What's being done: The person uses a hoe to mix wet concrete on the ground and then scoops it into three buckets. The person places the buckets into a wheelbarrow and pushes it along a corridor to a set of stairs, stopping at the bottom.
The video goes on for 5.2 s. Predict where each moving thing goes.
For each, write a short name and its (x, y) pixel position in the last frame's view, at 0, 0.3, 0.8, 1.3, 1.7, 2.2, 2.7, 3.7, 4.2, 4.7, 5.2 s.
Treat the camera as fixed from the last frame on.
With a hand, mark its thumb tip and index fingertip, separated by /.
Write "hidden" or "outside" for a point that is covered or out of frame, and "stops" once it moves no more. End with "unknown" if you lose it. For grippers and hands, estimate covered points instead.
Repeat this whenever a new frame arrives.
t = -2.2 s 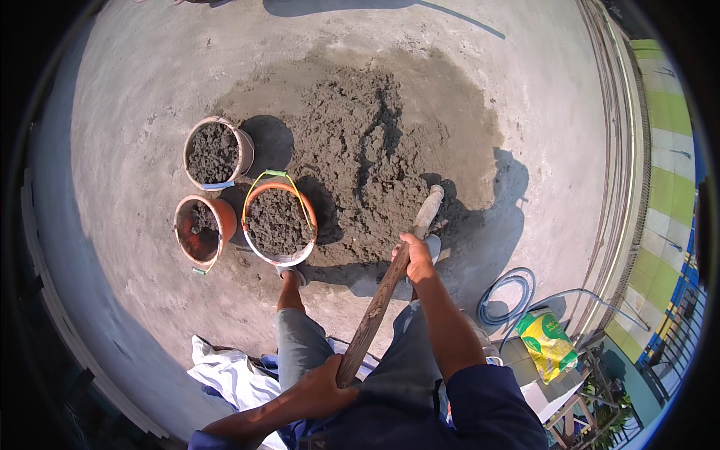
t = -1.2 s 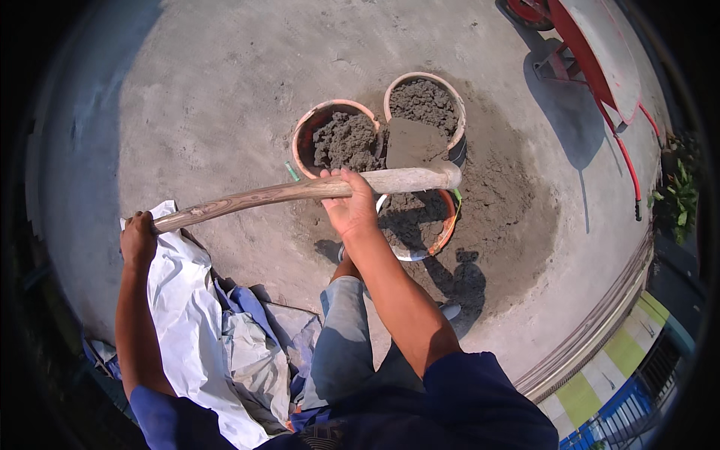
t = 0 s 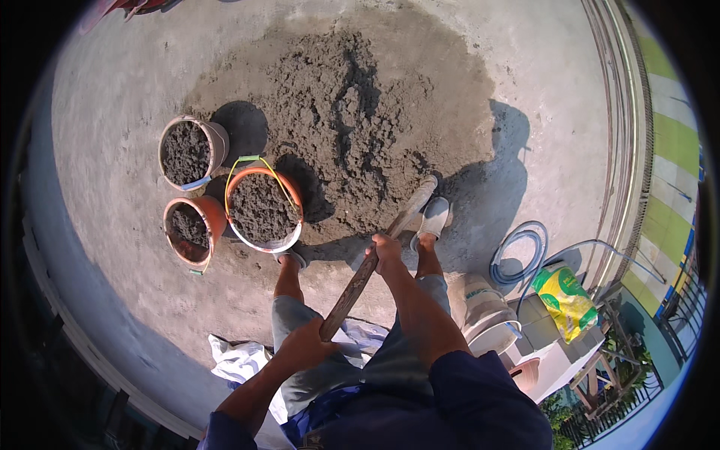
wooden-handled hoe: (371, 263) (377, 275) (293, 326) (170, 306) (243, 303) (411, 199) (404, 198) (397, 150) (433, 158) (407, 177) (376, 250)
left hand: (344, 343)/(330, 328) (357, 367)/(340, 348) (235, 443)/(226, 419) (153, 379)/(152, 378) (220, 382)/(215, 374) (374, 313)/(363, 297) (393, 319)/(382, 310) (401, 283)/(391, 280) (403, 275)/(392, 265) (400, 287)/(385, 281) (360, 361)/(342, 341)
right hand: (379, 232)/(380, 235) (378, 238)/(379, 242) (342, 229)/(346, 235) (168, 282)/(177, 276) (257, 250)/(265, 248) (406, 174)/(411, 176) (388, 215)/(396, 212) (383, 155)/(396, 150) (417, 157)/(428, 155) (411, 144)/(425, 148) (375, 209)/(379, 212)

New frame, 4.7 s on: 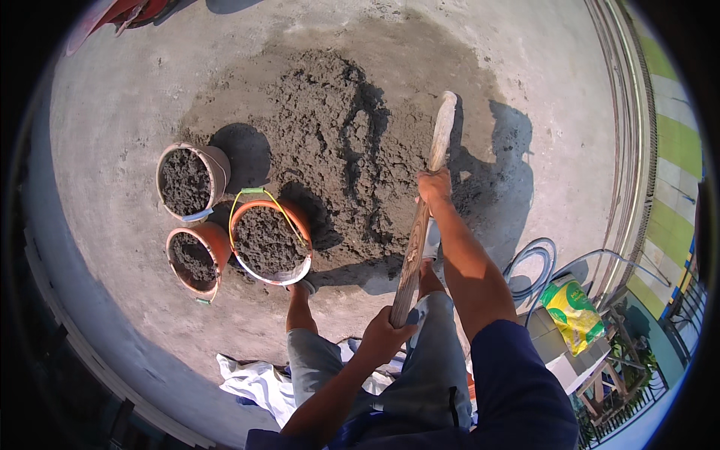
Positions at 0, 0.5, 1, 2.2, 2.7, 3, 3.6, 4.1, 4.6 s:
wooden-handled hoe: (424, 211) (398, 321) outside (215, 410) (420, 351) (361, 339) outside (135, 381) (133, 387)
left hand: (418, 329)/(402, 321) (381, 405)/(361, 383) outside (229, 411)/(223, 399) (350, 360)/(347, 348) (304, 390)/(296, 369) outside/(289, 444) (128, 405)/(128, 402) (167, 383)/(167, 381)
right hand: (427, 172)/(441, 175) (390, 243)/(393, 244) (362, 252)/(366, 258) (351, 314)/(350, 313) (435, 286)/(434, 289) (371, 278)/(369, 280) (406, 296)/(402, 302) (216, 300)/(222, 299) (247, 305)/(253, 304)

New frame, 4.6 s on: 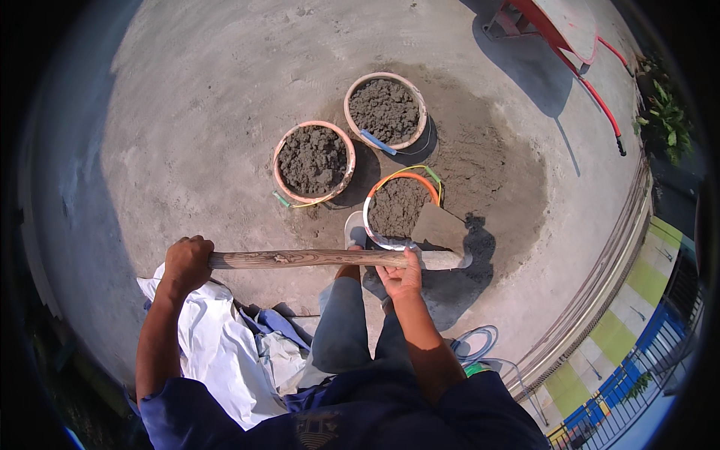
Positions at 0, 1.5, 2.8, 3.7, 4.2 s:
wooden-handled hoe: (338, 258) hidden hidden (484, 311) (484, 311)
left hand: (204, 261)/(207, 258) (320, 362)/(317, 352) (163, 288)/(165, 286) (105, 78)/(108, 80) (148, 37)/(159, 32)
right hand: (408, 248)/(398, 248) (503, 281)/(501, 286) (236, 160)/(241, 171) (202, 250)/(198, 258) (233, 217)/(232, 219)

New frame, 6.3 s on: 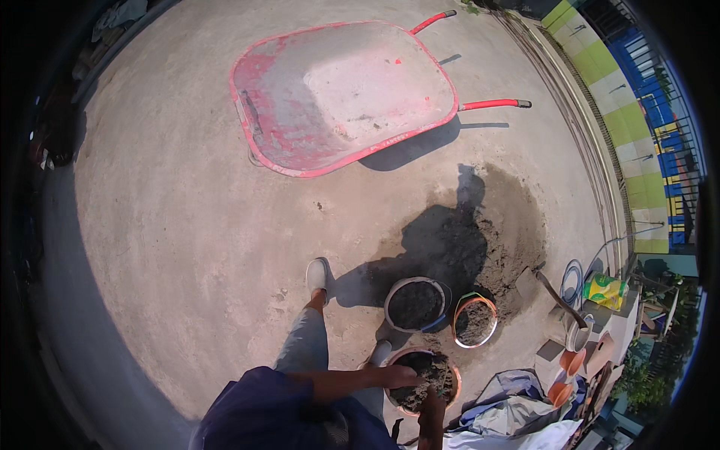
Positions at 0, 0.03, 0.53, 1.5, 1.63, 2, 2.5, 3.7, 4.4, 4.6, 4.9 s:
orange bucket with green grip: (422, 380) (419, 377) (313, 202) (335, 52) (335, 59) stops
left hand: (420, 378)/(412, 380) (426, 382)/(418, 388) (368, 222)/(363, 207) (338, 17)/(335, 25) (338, 28)/(336, 35) (300, 51)/(295, 59) (226, 243)/(226, 242) (339, 288)/(331, 278) (304, 286)/(295, 282) (309, 286)/(299, 281) (314, 287)/(304, 280)
right hand: (434, 389)/(429, 390) (429, 389)/(425, 389) (333, 192)/(330, 211) (319, 18)/(317, 28) (324, 29)/(320, 39) (302, 60)/(306, 58) (393, 257)/(391, 264) (410, 326)/(408, 331) (423, 313)/(420, 317) (411, 310)/(411, 314) (400, 304)/(401, 307)

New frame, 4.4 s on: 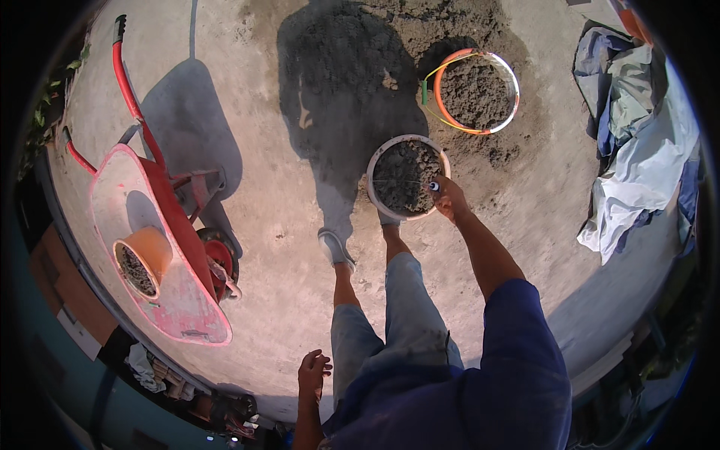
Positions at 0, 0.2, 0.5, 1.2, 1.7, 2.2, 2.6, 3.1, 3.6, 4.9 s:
pale bucket with blue grip: (408, 178) (410, 178) (413, 176) (397, 207) (181, 343) (128, 316) (151, 278) (160, 266) stops
left hand: (322, 358)/(321, 352) (322, 356)/(320, 351) (323, 356)/(320, 349) (278, 314)/(284, 302) (193, 427)/(218, 390) (112, 341)/(115, 326) (129, 301)/(132, 292) (186, 314)/(183, 317) (227, 274)/(230, 265) (209, 266)/(210, 264)
right hand: (424, 188)/(431, 188) (409, 213)/(417, 207) (394, 224)/(403, 215) (399, 220)/(419, 217) (189, 398)/(219, 401) (122, 337)/(128, 326) (147, 300)/(151, 285) (273, 232)/(284, 225) (405, 256)/(402, 260) (418, 152)/(424, 152)

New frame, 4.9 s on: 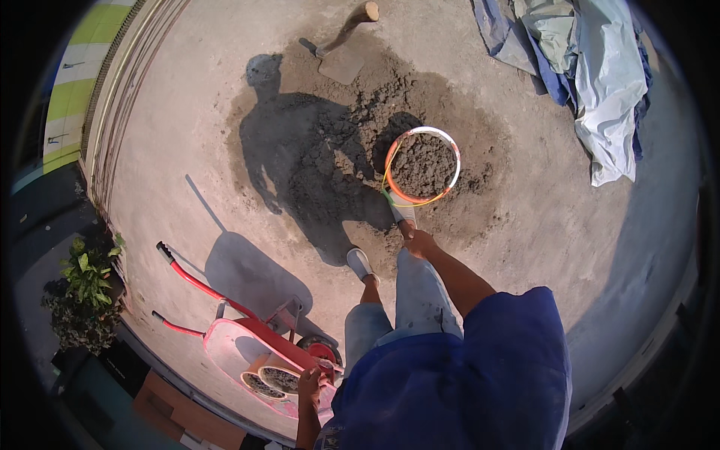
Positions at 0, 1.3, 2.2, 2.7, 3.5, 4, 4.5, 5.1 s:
orange and white bucket with yellow handle: (423, 164) (411, 175) (213, 392) (222, 381) (237, 345) (241, 354) stops
left hand: (317, 368)/(317, 366) (352, 283)/(357, 275) (206, 412)/(194, 386) (210, 391)/(209, 383) (241, 358)/(245, 348) (209, 287)/(214, 283) (156, 272)/(163, 268) (164, 245)/(169, 240)
right hand: (405, 244)/(412, 236) (414, 167)/(428, 174) (208, 406)/(214, 399) (224, 386)/(226, 377) (264, 152)/(272, 149) (160, 211)/(167, 206) (138, 139)/(141, 139) (106, 177)/(110, 174)

